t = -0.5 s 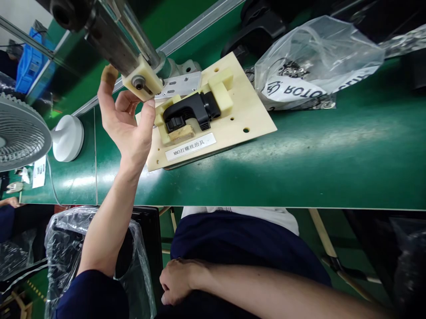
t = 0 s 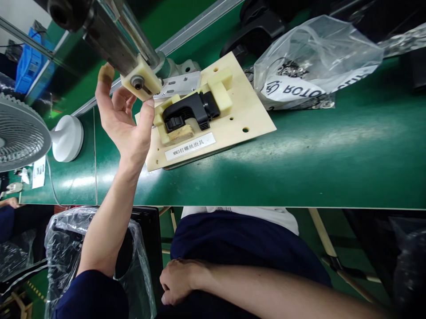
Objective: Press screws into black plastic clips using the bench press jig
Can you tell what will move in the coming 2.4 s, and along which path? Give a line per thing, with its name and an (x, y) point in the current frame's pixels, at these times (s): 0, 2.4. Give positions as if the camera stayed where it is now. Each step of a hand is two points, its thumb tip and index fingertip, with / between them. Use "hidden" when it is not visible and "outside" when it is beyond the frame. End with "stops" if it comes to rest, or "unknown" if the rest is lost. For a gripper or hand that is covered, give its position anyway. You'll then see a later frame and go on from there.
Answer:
left hand: (155, 107)/(107, 61) (153, 102)/(113, 67)

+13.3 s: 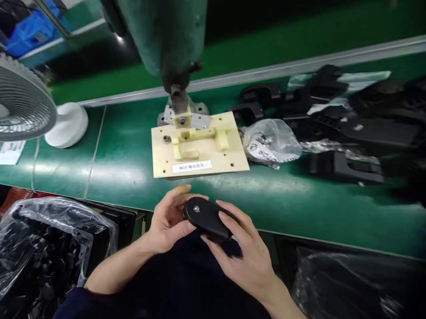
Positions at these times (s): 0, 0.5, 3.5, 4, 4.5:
black plastic clip with logo: (208, 218) (194, 228) hidden hidden hidden
black knob with metal screw: hidden hidden hidden outside (369, 289)
left hand: (195, 222)/(188, 184) (182, 222)/(180, 189) unknown
right hand: (208, 227)/(216, 207) (216, 241)/(206, 229) unknown

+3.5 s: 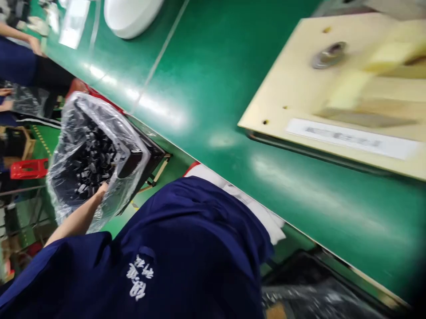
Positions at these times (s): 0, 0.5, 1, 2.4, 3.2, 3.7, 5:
black plastic clip body: hidden hidden (239, 175) (323, 212) (343, 228) (369, 234) hidden
black knob with metal screw: hidden outside hidden (298, 233) (296, 220) (308, 229) hidden

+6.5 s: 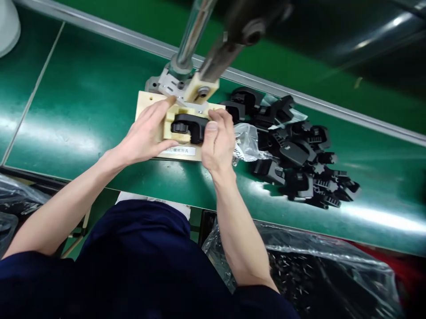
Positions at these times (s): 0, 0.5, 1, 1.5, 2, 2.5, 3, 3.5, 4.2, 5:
black plastic clip body: (194, 127) (182, 145) (183, 141) stops
black knob with metal screw: (180, 128) (174, 146) (174, 143) stops
small metal insert: hidden hidden hidden (275, 154) (214, 186) (193, 182) (189, 185) (183, 182) (180, 181) (176, 189)
left hand: (182, 145)/(178, 100) (167, 157)/(162, 112) (176, 157)/(173, 111) (164, 153)/(159, 120) (193, 188)/(206, 173) (191, 180)/(193, 162) (188, 183)/(188, 165) (183, 183)/(183, 168) (178, 178)/(176, 155) (169, 186)/(164, 154)
right hand: (211, 123)/(204, 110) (230, 143)/(223, 127) (241, 141)/(236, 135) (277, 153)/(272, 152) (217, 184)/(215, 185) (194, 184)/(190, 183) (189, 184)/(189, 190) (186, 185)/(185, 183) (183, 182)/(184, 182) (184, 191)/(175, 194)

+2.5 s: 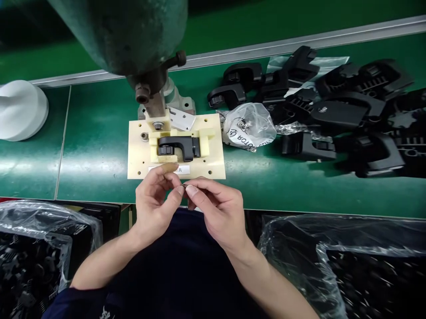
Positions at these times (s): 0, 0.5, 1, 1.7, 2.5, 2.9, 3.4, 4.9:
small metal insert: (184, 186) (181, 189) (176, 188) (175, 187) (170, 196) (180, 199) (172, 203) (156, 133)
left hand: (183, 184)/(178, 166) (181, 188)/(175, 170) (177, 188)/(174, 174) (173, 185)/(167, 164) (166, 194)/(148, 166) (169, 197)/(160, 174) (165, 201)/(155, 178) (158, 135)/(147, 107)
right hand: (186, 187)/(182, 187) (183, 188)/(183, 195) (181, 190)/(176, 188) (179, 188)/(177, 187) (177, 197)/(172, 202) (190, 200)/(183, 204) (179, 201)/(174, 206) (162, 132)/(158, 137)

